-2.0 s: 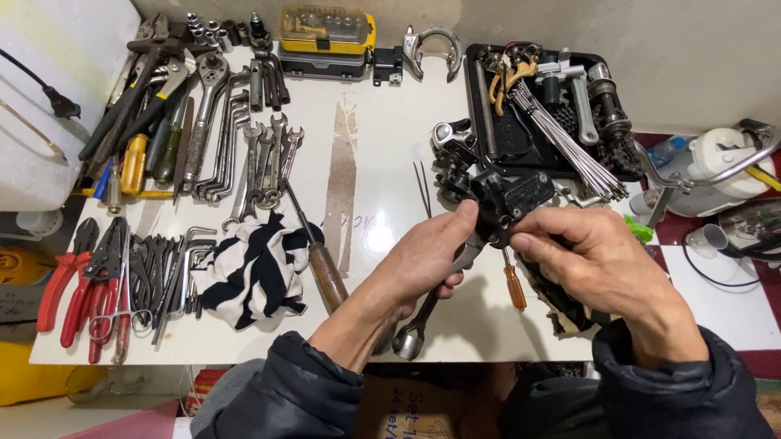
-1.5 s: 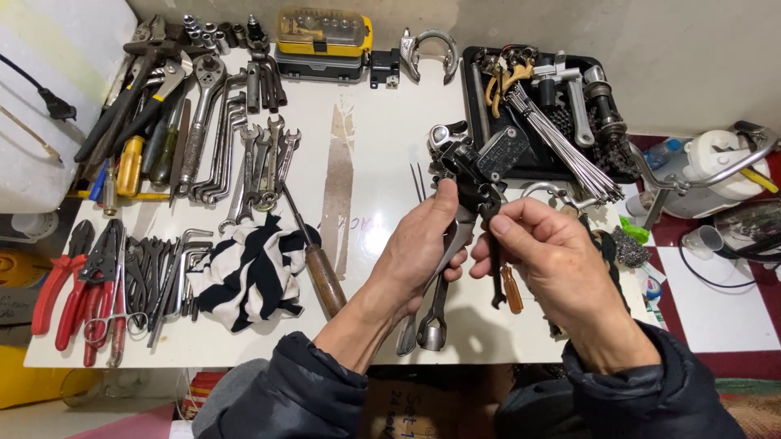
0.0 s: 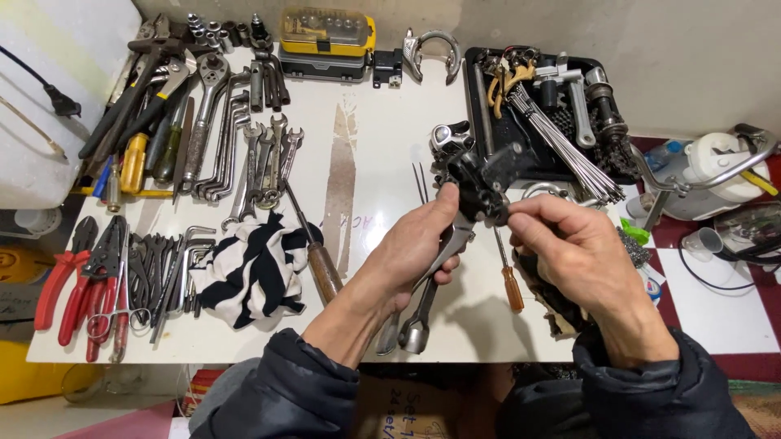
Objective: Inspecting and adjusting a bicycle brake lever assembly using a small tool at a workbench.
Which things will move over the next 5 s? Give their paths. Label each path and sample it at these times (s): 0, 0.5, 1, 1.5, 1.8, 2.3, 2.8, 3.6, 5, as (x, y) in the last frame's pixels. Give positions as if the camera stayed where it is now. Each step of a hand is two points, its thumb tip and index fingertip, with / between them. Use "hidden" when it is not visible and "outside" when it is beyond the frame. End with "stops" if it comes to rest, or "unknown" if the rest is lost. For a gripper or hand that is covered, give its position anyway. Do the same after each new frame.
black brake lever assembly with silver lever: (477, 195) (473, 182) (475, 176) (475, 176) (475, 176) (477, 174) (479, 176) (484, 199) (480, 178)
small dark open-end wrench: (517, 217) (481, 259) (468, 261) (466, 262) (471, 259) (470, 263) (481, 260) (510, 224) (479, 267)
left hand: (454, 181)/(469, 226) (452, 174)/(466, 218) (451, 177)/(469, 205) (453, 179)/(467, 199) (452, 179)/(469, 203) (455, 181)/(467, 192) (457, 180)/(472, 202) (464, 184)/(472, 232) (460, 178)/(473, 212)
right hand: (512, 225)/(500, 223) (484, 220)/(481, 232) (486, 221)/(479, 232) (484, 220)/(481, 230) (489, 219)/(483, 230) (489, 218)/(484, 228) (494, 220)/(491, 228) (510, 231)/(506, 221) (492, 223)/(490, 231)

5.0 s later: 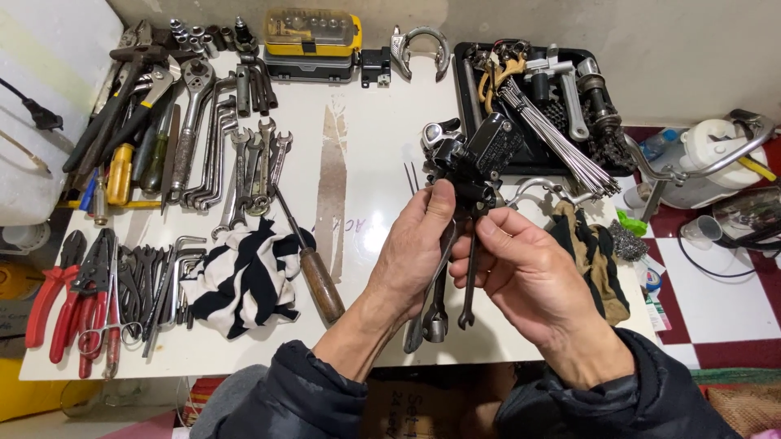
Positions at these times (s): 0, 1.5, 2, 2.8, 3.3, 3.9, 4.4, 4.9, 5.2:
black brake lever assembly with silver lever: (467, 178) (461, 183) (464, 187) (458, 185) (459, 186) (449, 179) (445, 178) (454, 181) (466, 196)
small dark open-end wrench: (471, 268) (494, 226) (493, 222) (491, 217) (490, 215) (479, 205) (475, 259) (490, 254) (504, 220)
left hand: (447, 179)/(463, 212) (437, 179)/(453, 208) (442, 181)/(446, 205) (436, 182)/(439, 203) (438, 184)/(438, 202) (425, 181)/(447, 212) (422, 178)/(443, 215) (430, 177)/(445, 220) (446, 191)/(452, 235)
right hand: (483, 223)/(481, 231) (473, 202)/(478, 203) (479, 208)/(479, 216) (463, 215)/(469, 211) (467, 213)/(470, 213) (495, 195)/(476, 202) (467, 220)/(465, 216) (477, 219)/(474, 214) (496, 226)/(488, 213)

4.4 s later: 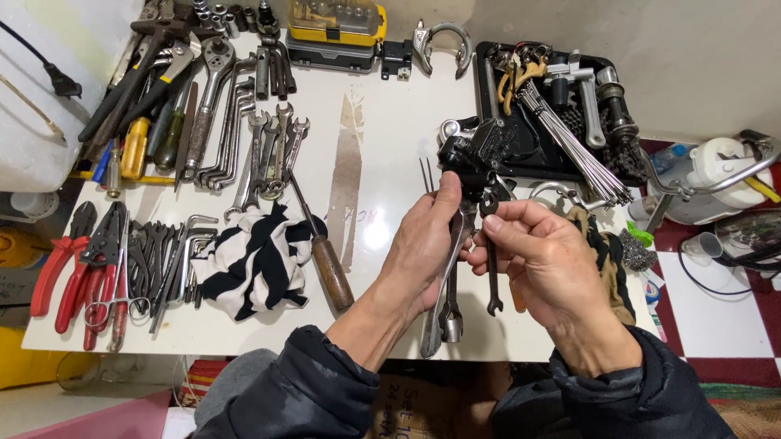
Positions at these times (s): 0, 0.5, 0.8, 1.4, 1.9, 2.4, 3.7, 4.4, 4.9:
black brake lever assembly with silver lever: (469, 173) (477, 176) (488, 192) (482, 181) (481, 180) (478, 182) stops
small dark open-end wrench: (492, 256) (507, 252) (523, 219) (519, 219) (514, 215) (510, 214) stops
left hand: (447, 171)/(462, 210) (455, 170)/(464, 215) (469, 186)/(470, 230) (460, 178)/(469, 217) (461, 174)/(460, 201) stops
right hand: (487, 217)/(484, 213) (497, 216)/(492, 211) (514, 224)/(507, 211) (492, 210)/(494, 210) (492, 206)/(495, 208) (489, 211)/(488, 208) (482, 215)/(486, 214) stops

